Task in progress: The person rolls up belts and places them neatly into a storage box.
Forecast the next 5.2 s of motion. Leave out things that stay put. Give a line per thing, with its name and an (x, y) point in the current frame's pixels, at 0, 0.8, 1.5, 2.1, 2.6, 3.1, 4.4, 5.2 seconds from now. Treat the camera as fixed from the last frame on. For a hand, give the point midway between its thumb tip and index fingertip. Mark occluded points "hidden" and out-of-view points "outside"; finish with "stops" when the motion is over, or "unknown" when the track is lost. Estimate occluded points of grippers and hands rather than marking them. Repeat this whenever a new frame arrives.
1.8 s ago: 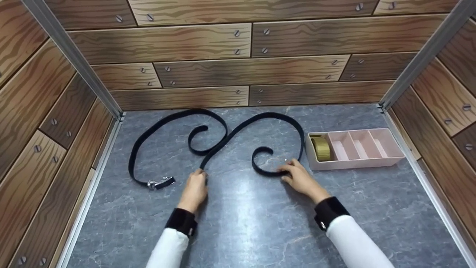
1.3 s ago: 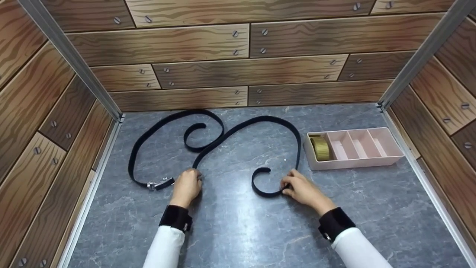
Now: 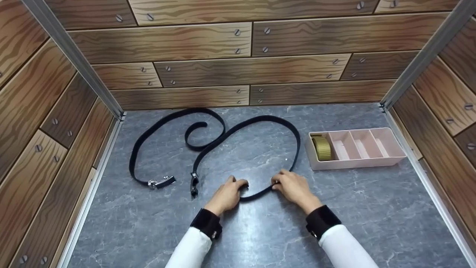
black belt with silver buckle: (266, 118) (267, 118) (266, 119) (266, 119) (266, 119) (266, 120) (271, 130) (270, 132)
right hand: (278, 188) (277, 184) (272, 187) (252, 193) (252, 193) (252, 195) (256, 204) (255, 204)

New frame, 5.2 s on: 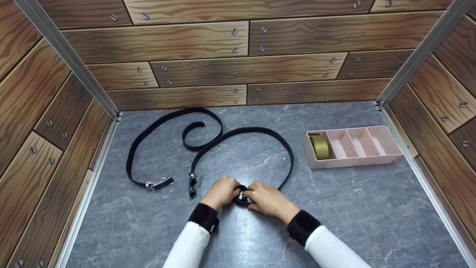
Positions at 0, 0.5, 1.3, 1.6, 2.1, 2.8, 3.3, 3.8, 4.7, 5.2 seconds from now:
black belt with silver buckle: (268, 131) (270, 132) (270, 134) (271, 136) (273, 141) (276, 143) (278, 146) (280, 149) (281, 154) (279, 159)

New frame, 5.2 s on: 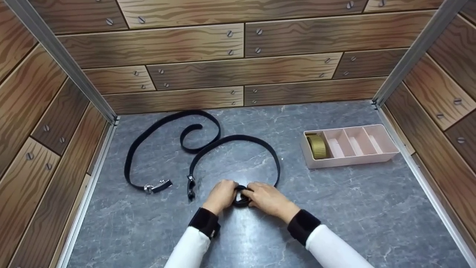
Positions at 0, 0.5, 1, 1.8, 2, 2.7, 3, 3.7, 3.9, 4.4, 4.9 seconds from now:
black belt with silver buckle: (277, 160) (274, 164) (275, 170) (272, 173) (271, 175) (268, 178) (244, 193) stops

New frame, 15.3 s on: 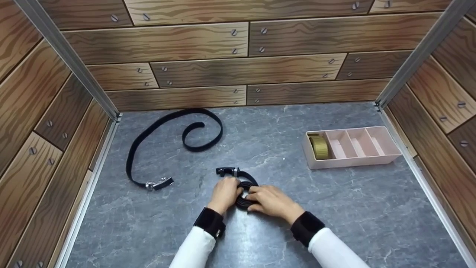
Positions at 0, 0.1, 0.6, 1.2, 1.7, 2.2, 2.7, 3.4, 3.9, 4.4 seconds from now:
black belt with silver buckle: (244, 194) (244, 194) (244, 193) (244, 193) (245, 194) (246, 195) (246, 194) (254, 180) (259, 176) (274, 167)
left hand: (248, 191) (247, 190) (246, 189) (245, 192) (246, 193) (245, 194) (246, 191) (253, 174) (258, 175) (263, 179)
right hand: (253, 207) (252, 208) (252, 206) (252, 208) (253, 209) (257, 189) (259, 185) (261, 173) (264, 169) (282, 161)

